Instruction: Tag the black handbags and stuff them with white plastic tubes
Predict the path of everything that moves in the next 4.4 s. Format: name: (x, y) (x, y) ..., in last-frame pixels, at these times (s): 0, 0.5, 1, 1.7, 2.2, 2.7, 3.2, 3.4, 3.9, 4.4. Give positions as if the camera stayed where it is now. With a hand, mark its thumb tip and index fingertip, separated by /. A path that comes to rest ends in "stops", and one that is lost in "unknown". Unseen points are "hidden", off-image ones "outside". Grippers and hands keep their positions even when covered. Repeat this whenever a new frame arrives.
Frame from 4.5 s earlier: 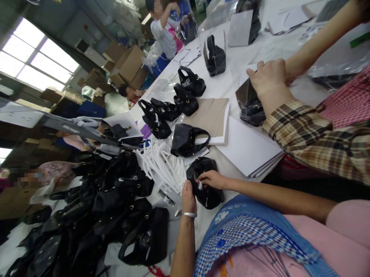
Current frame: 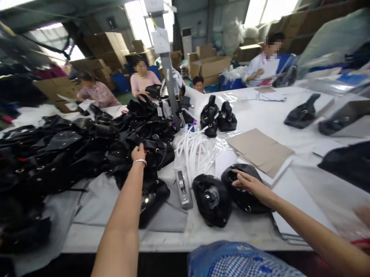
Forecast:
black handbag: (212, 200) (212, 200) (215, 201) (224, 150) (238, 137) stops
black handbag: (246, 189) (243, 189) (262, 214) (243, 211) (235, 203) (234, 205) (236, 207) (234, 211) (243, 208) (247, 210)
left hand: (143, 140)/(146, 147) (187, 174)/(188, 170) (228, 191)/(214, 180) (225, 157)/(221, 148) (222, 202)/(223, 190) (223, 204)/(223, 198) (226, 217)/(226, 209) (231, 224)/(229, 214) (201, 197)/(204, 196) (205, 200)/(206, 197)
right hand: (237, 174)/(232, 170) (237, 200)/(237, 198) (282, 194)/(273, 192) (256, 208)/(252, 201) (241, 220)/(237, 207) (243, 218)/(238, 208) (244, 218)/(239, 214) (247, 213)/(241, 198) (254, 196)/(257, 201) (258, 201)/(262, 204)

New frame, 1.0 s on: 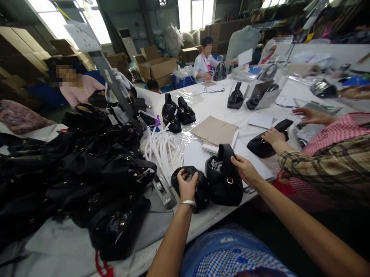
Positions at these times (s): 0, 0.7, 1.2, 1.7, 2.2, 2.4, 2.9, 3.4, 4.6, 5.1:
black handbag: (191, 187) (187, 140) (194, 125) stops
black handbag: (224, 179) (211, 184) (207, 181) (207, 183) (209, 184) (207, 188) (212, 182) (214, 182) (216, 183) (213, 201)
left hand: (197, 173)/(185, 169) (189, 146)/(184, 139) (196, 185)/(195, 175) (198, 187)/(197, 181) (204, 196)/(202, 189) (208, 200)/(205, 192) (180, 190)/(183, 188) (185, 191)/(185, 188) (203, 188)/(205, 187) (216, 200)/(215, 196)
right hand: (231, 158)/(227, 159) (219, 176)/(216, 173) (215, 192)/(209, 183) (214, 190)/(210, 184) (217, 190)/(213, 189) (215, 184)/(209, 174) (216, 168)/(220, 171) (218, 171)/(222, 172) (234, 182)/(234, 180) (231, 202)/(225, 202)

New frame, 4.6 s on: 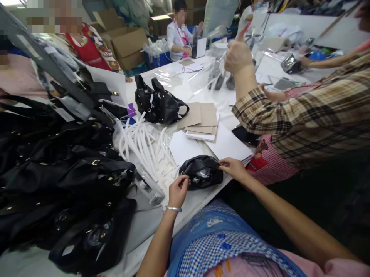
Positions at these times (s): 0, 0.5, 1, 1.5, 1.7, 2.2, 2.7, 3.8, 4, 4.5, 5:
black handbag: (201, 172) (199, 191) (199, 191) (204, 175) stops
thin white tag string: hidden hidden hidden hidden hidden hidden hidden hidden (177, 173) (195, 186) (197, 186)
left hand: (189, 180)/(191, 178) (202, 191)/(201, 186) (200, 196)/(208, 184) (175, 169)/(178, 162) (155, 171)/(157, 169) (163, 173)/(160, 172) (159, 173)/(160, 171) (163, 166)/(162, 166) (175, 174)/(177, 174) (188, 190)/(188, 186) (195, 192)/(191, 188)
right hand: (219, 167)/(218, 164) (217, 189)/(211, 189) (204, 184)/(203, 182) (212, 177)/(214, 177) (215, 181)/(215, 176) (215, 197)/(212, 187) (209, 208)/(203, 204) (184, 188)/(177, 176) (175, 184)/(170, 163) (206, 188)/(205, 186) (203, 190)/(203, 187)

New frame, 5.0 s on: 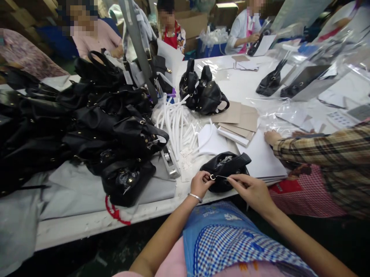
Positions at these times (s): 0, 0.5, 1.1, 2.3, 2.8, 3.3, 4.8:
black handbag: (225, 172) (224, 170) (226, 167) (226, 167) (226, 167) (226, 167) (235, 171)
thin white tag string: (220, 177) (215, 178) (220, 182) (226, 184) (226, 185) (224, 183) hidden
white paper hang tag: hidden hidden (235, 200) (228, 188) (228, 190) (227, 191) (243, 175)
left hand: (213, 182)/(211, 177) (211, 178)/(212, 178) (213, 174)/(212, 176) (225, 186)/(225, 187) (225, 186)/(225, 188) (227, 190)/(229, 184) (230, 174)/(227, 164)
right hand: (231, 181)/(229, 179) (222, 180)/(220, 182) (227, 192)/(227, 188) (230, 186)/(227, 183) (229, 187)/(228, 186) (228, 185)/(228, 185) (250, 177)/(244, 176)

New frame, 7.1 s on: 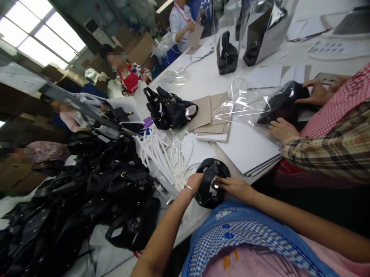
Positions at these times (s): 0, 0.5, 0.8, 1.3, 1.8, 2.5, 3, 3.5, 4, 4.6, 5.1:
black handbag: (212, 183) (210, 181) (207, 178) (205, 176) (207, 175) (206, 172) stops
white paper hang tag: (214, 183) hidden hidden hidden (205, 176) hidden hidden hidden hidden hidden hidden
left hand: (207, 181)/(206, 180) (195, 178)/(197, 171) (193, 181)/(193, 172) (193, 174)/(194, 168) (195, 169)/(196, 166) (199, 171)/(198, 169) (199, 174)/(197, 169) (198, 177)/(198, 175) (198, 175)/(197, 171) stops
right hand: (225, 188)/(215, 184) (222, 185)/(211, 183) (220, 184)/(210, 181) (217, 183)/(210, 179) (218, 181)/(212, 181) (215, 180)/(217, 180) (211, 179)/(210, 176) (208, 177)/(205, 175) (208, 177)/(205, 173) stops

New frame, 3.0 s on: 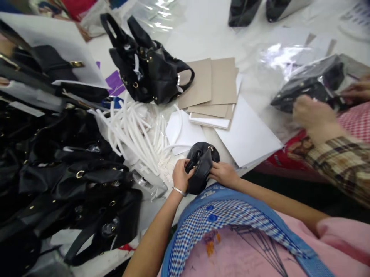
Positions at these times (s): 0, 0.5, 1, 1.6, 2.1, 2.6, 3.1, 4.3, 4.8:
black handbag: (200, 167) (202, 170) (203, 168) (203, 169) (202, 169) (201, 170) (202, 169) (210, 195) (212, 187)
white plastic tube: hidden hidden hidden hidden hidden hidden hidden (207, 206) (259, 177)
left hand: (193, 168)/(191, 162) (193, 172)/(192, 168) (192, 169)/(191, 164) (192, 169)/(193, 167) (194, 168)/(192, 165) (190, 161)/(190, 155) (192, 158)/(194, 154) (188, 256)/(191, 232) (194, 196)/(191, 178)
right hand: (208, 174)/(205, 170) (205, 172)/(201, 170) (204, 171)/(201, 167) (203, 173)/(201, 168) (202, 172)/(201, 169) (217, 176)/(216, 176) (206, 176)/(210, 181) (223, 222)/(210, 201) (260, 203)/(246, 190)

